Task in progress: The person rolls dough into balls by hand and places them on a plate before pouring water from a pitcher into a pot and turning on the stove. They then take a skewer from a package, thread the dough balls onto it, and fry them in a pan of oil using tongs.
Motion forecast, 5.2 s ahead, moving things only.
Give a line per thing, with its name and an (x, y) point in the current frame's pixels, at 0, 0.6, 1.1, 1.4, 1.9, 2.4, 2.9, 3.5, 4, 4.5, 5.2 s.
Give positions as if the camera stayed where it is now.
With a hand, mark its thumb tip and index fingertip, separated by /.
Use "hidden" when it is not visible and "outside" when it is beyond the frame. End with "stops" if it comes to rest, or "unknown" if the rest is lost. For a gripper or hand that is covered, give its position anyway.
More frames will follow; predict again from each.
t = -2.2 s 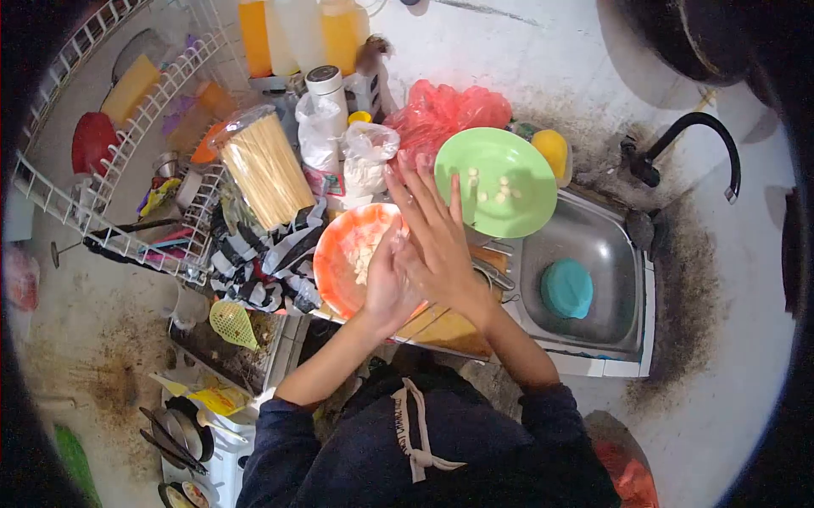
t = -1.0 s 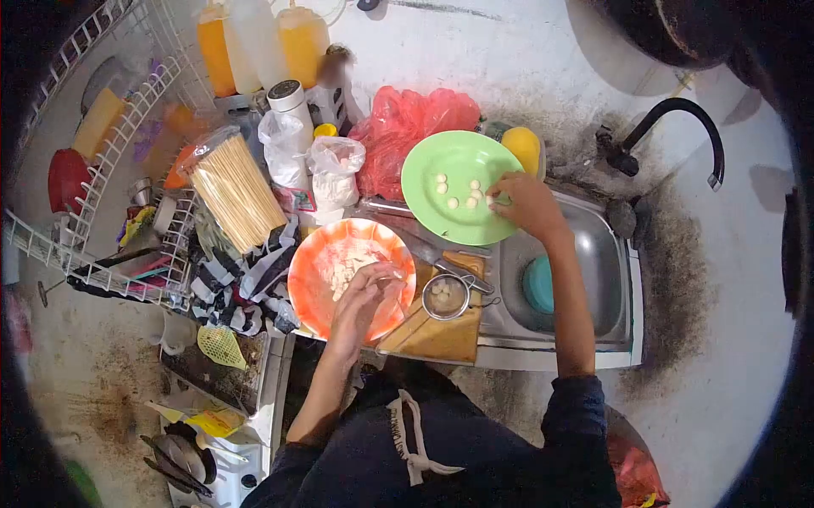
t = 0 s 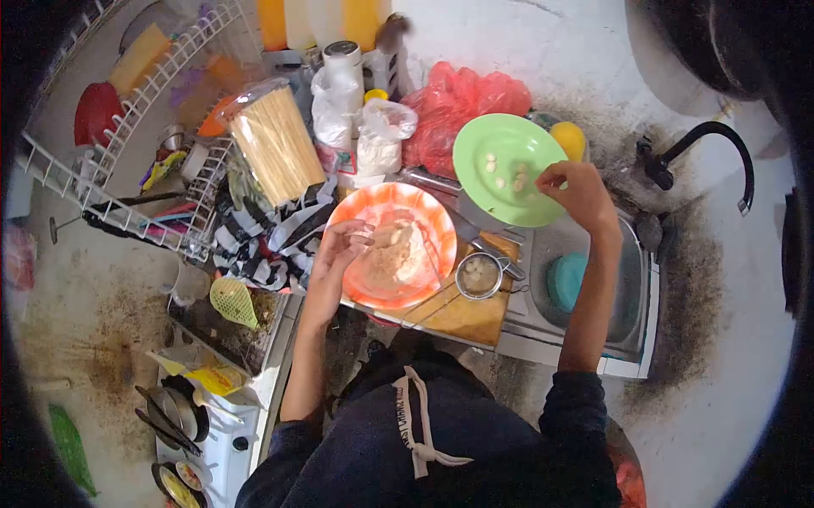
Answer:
small dough ball: hidden hidden hidden hidden hidden (386, 246) (393, 245) (401, 242) (359, 250) hidden hidden
left hand: (358, 246)/(362, 224) (344, 253)/(343, 230) (337, 254)/(337, 232) (348, 264)/(344, 244) (382, 264)/(376, 236) (390, 256)/(379, 242) (390, 258)/(379, 245) (385, 267)/(380, 249) (340, 202)/(379, 179) (329, 268)/(323, 211) (345, 239)/(376, 200)
right hand: (543, 192)/(542, 182) (486, 177)/(482, 169) (376, 259)/(375, 254) (376, 257)/(375, 250) (388, 250)/(383, 243) (398, 247)/(394, 242) (407, 243)/(404, 236) (403, 248)/(400, 238) (377, 262)/(374, 246) (326, 273)/(326, 204) (348, 244)/(368, 180)

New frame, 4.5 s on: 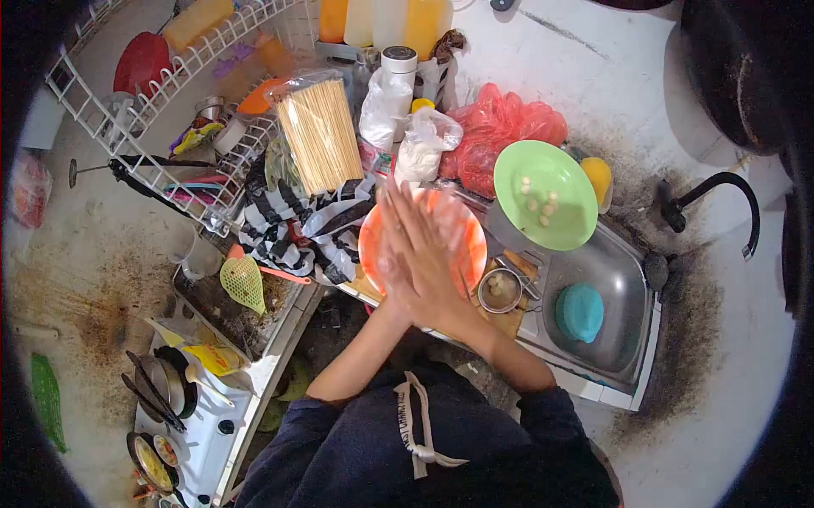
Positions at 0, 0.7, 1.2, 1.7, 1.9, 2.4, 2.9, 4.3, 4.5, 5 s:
left hand: (376, 259)/(379, 202) (396, 233)/(426, 202) (398, 229)/(448, 207) (402, 226)/(459, 207) (380, 233)/(411, 187) (387, 245)/(411, 188) (393, 248)/(431, 186) (514, 204)/(544, 202) (534, 167)/(556, 163) (585, 155)/(598, 166)
right hand: (378, 262)/(387, 196) (404, 237)/(429, 181) (353, 281)/(358, 214) (360, 278)/(363, 209) (370, 287)/(373, 219) (436, 244)/(473, 184) (491, 266)/(507, 185) (540, 215)/(580, 156) (563, 248)/(575, 167) (603, 197)/(614, 160)

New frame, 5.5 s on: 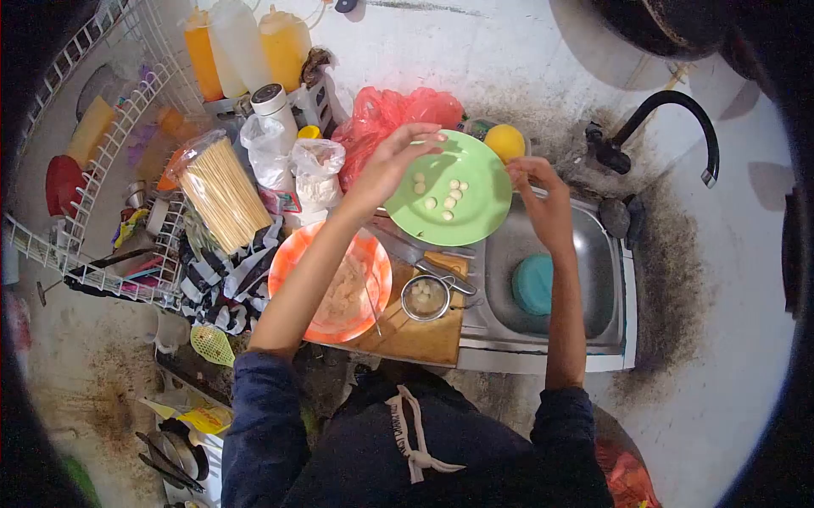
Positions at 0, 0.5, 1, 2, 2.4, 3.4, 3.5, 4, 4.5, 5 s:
black-handled metal tongs: (169, 462) (169, 462) (169, 462) (172, 465) (173, 470) outside outside outside outside outside
left hand: (431, 144)/(441, 130) (352, 319)/(360, 296) (296, 457)/(290, 444) outside outside outside outside outside stops
right hand: (514, 179)/(513, 166) (384, 348)/(386, 339) (289, 460)/(286, 459) (200, 492)/(191, 465) (194, 490)/(191, 474) outside outside outside outside outside

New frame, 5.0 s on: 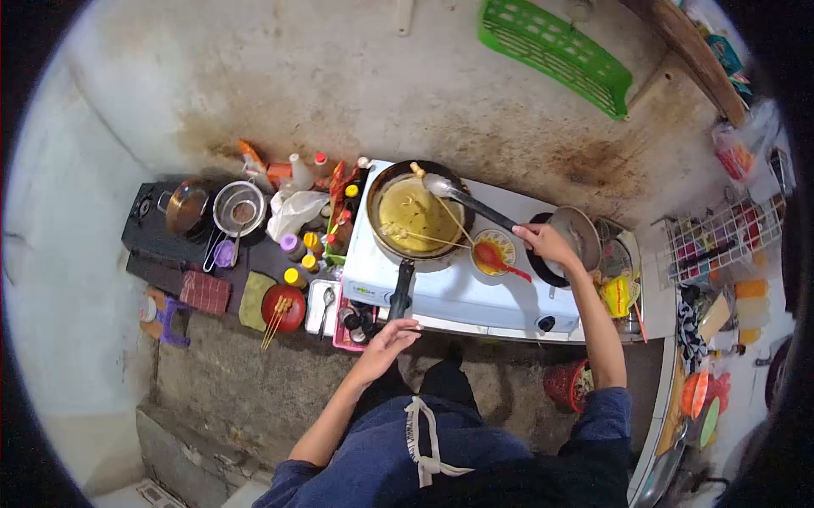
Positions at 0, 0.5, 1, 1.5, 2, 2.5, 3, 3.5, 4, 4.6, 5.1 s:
black-handled metal tongs: (478, 207) (585, 255) (657, 335) (649, 330) (668, 312) (587, 287) (529, 272) (509, 272) (505, 276) (508, 279) (582, 268)
bamboo skewer with dough balls: (444, 204) (524, 228) (628, 320) (619, 322) stops
left hand: (412, 338)/(417, 323) (507, 345)/(501, 337) (603, 369)/(606, 362) (615, 373)/(615, 365) (601, 369)/(594, 369) (513, 369)/(509, 365) (403, 316)/(397, 312) (405, 309)/(402, 320) (400, 308)/(403, 318) (405, 311)/(400, 319) (436, 369)/(433, 369)
right hand: (516, 230)/(518, 232) (602, 300)/(594, 315) (653, 368)/(648, 372) (647, 348)/(651, 352) (666, 347)/(661, 343) (601, 333)/(597, 324) (539, 327)/(534, 315) (519, 328)/(516, 316) (515, 330)/(512, 318) (513, 335)/(519, 322) (567, 303)/(587, 297)

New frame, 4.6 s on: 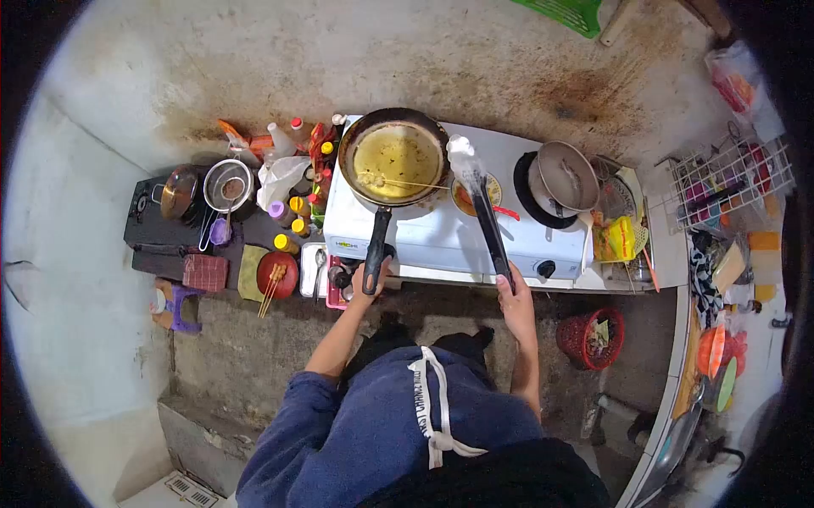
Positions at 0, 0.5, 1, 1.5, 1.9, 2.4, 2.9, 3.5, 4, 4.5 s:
black-handled metal tongs: (485, 213) (573, 202) (514, 179) (425, 174) (419, 150) (429, 154) (566, 170) (578, 188) stops
bamboo skewer with dough balls: (402, 182) (402, 182) (402, 182) (403, 183) (402, 163) (408, 157) (408, 161) (408, 161) hidden hidden
left hand: (388, 261)/(384, 270) (423, 321)/(422, 321) (435, 312)/(429, 321) (408, 335)/(405, 333) (390, 317)/(393, 321) (397, 325)/(389, 333) (428, 331)/(425, 330) (517, 328)/(504, 336) (622, 374)/(616, 370) (658, 402)/(654, 401)
right hand: (496, 276)/(505, 263) (560, 241)/(583, 235) (534, 214)/(553, 194) (464, 188)/(464, 162) (463, 154)/(449, 127) (473, 170)/(471, 140) (565, 209)/(591, 201) (588, 231)/(609, 224) (628, 380)/(627, 373) (659, 409)/(659, 403)

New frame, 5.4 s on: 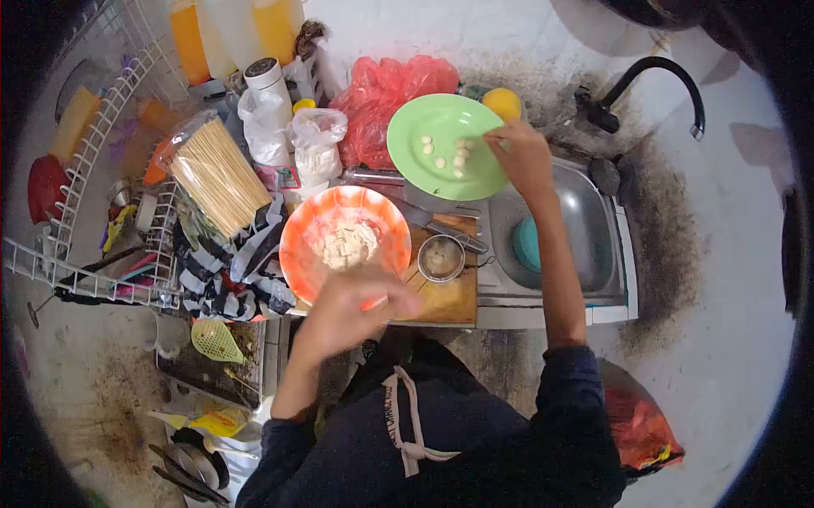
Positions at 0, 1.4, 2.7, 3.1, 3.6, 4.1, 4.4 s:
left hand: (413, 303)/(415, 298) (266, 458)/(256, 431) (253, 457)/(266, 454) (218, 467)/(214, 442) (219, 438)/(228, 412) (211, 256)/(188, 227) (231, 207)/(201, 164)
right hand: (488, 147)/(494, 142) (272, 488)/(243, 459) (220, 426)/(213, 418) (215, 496)/(196, 466) (202, 441)/(177, 408) (186, 129)/(179, 114) (180, 121)/(180, 125)

